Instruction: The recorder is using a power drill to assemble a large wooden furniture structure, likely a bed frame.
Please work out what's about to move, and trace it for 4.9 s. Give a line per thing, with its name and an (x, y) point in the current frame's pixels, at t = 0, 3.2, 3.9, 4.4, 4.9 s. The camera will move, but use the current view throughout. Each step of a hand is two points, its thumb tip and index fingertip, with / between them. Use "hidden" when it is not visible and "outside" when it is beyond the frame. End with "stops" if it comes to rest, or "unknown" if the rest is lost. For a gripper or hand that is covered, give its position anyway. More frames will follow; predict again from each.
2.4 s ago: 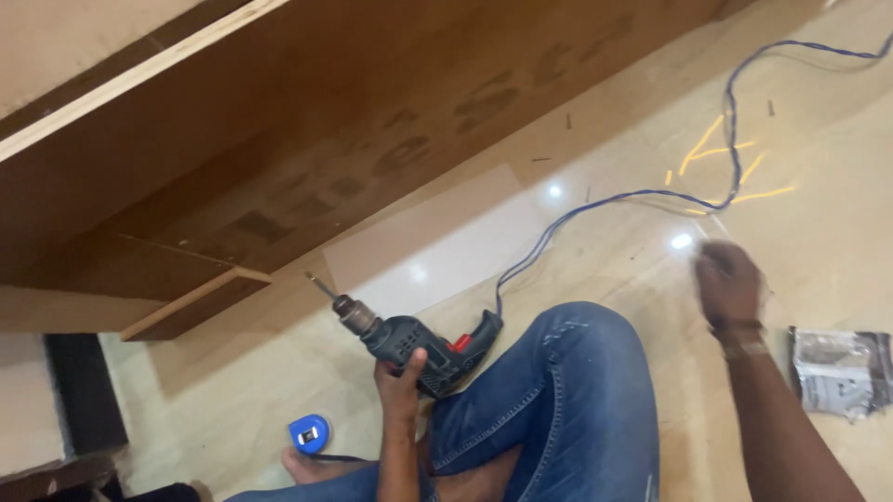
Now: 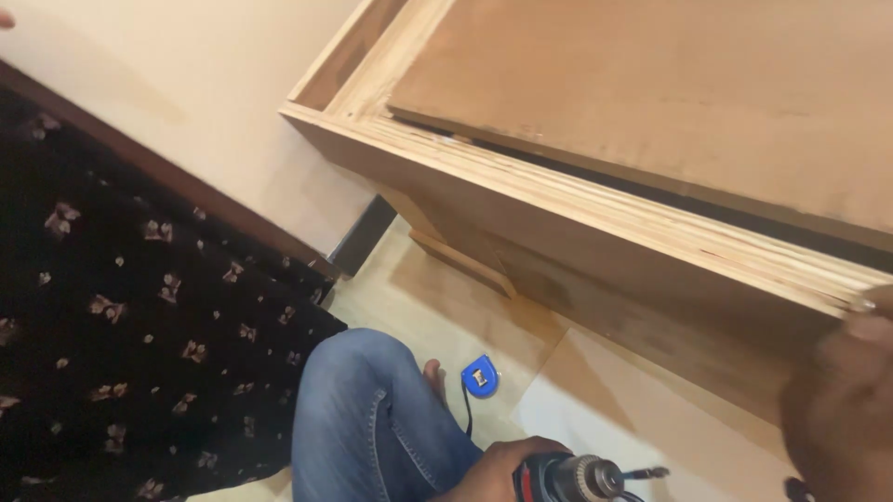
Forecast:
dark gray corded power drill: (561, 478) hidden outside outside outside
left hand: outside/(561, 456) outside outside outside outside
right hand: (863, 340)/(860, 345) (696, 499)/(710, 477) outside outside (505, 422)/(508, 413)

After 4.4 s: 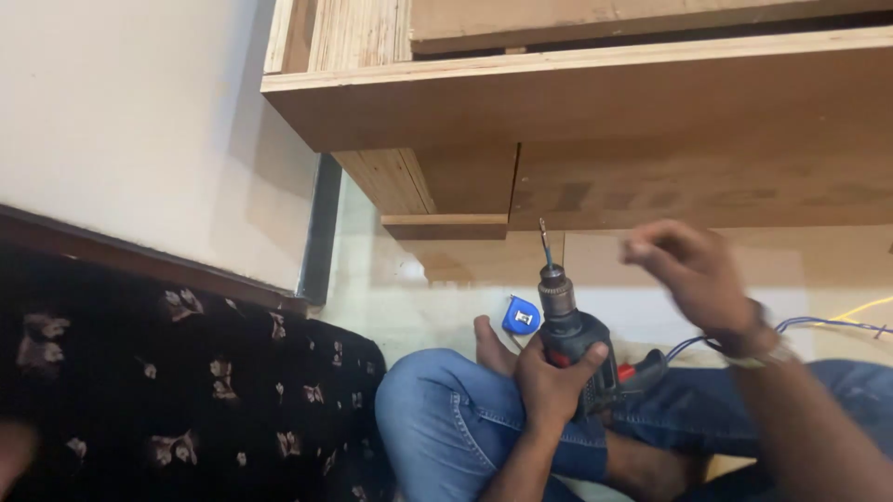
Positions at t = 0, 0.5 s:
dark gray corded power drill: (576, 349) (549, 339)
left hand: (603, 349)/(583, 332) (575, 337)/(549, 324)
right hand: (640, 250)/(633, 250) (547, 241)/(543, 237)

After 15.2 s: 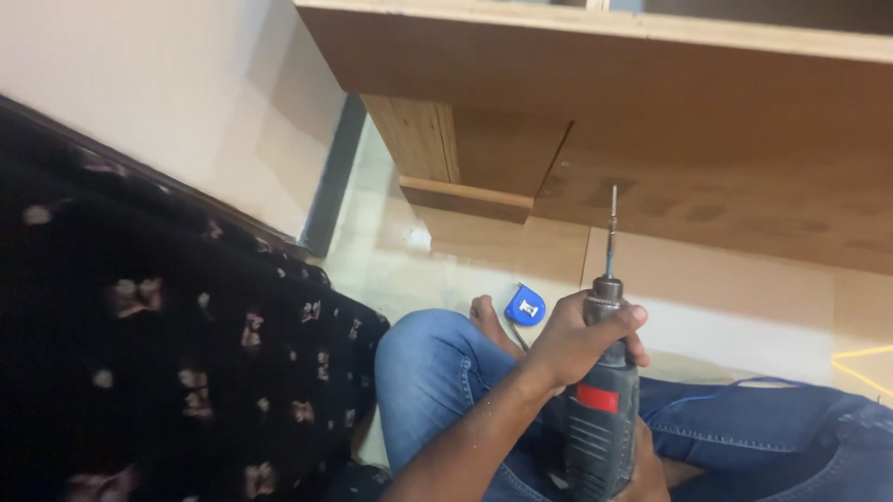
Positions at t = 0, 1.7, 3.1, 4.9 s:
dark gray corded power drill: (603, 397) (569, 358) (584, 388) outside
small metal screw: (614, 199) (602, 164) (521, 201) outside
left hand: (640, 313)/(635, 321) (582, 274)/(568, 230) (567, 303)/(568, 292) outside
right hand: (576, 470)/(592, 404) (538, 485)/(563, 437) (600, 457)/(628, 364) unknown

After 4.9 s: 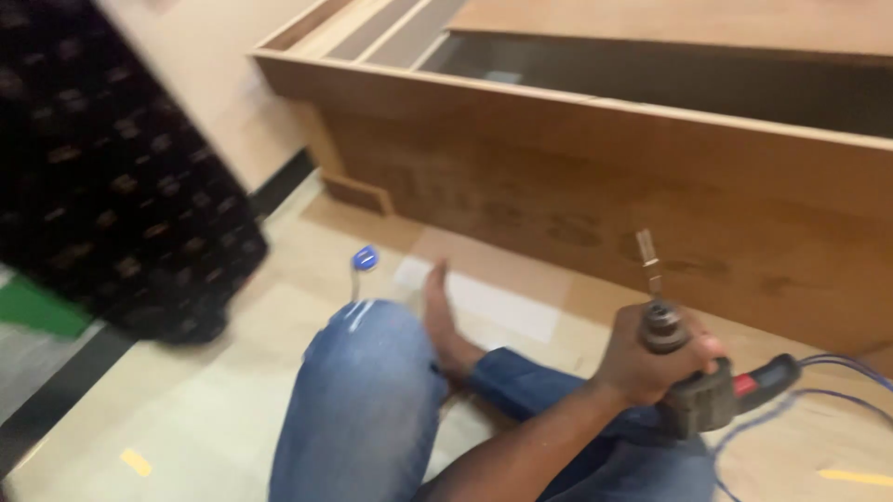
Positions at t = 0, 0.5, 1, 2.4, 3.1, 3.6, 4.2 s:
dark gray corded power drill: (687, 379) (568, 305) hidden (485, 346) (495, 335) (513, 343) (515, 332)
small metal screw: (645, 244) (572, 192) (396, 177) (482, 241) (514, 234) (521, 239) (545, 239)
left hand: (716, 348)/(704, 365) (588, 308)/(591, 322) (415, 202)/(417, 206) (494, 284)/(493, 289) (521, 284)/(522, 292) (534, 296)/(532, 303) (542, 293)/(541, 299)

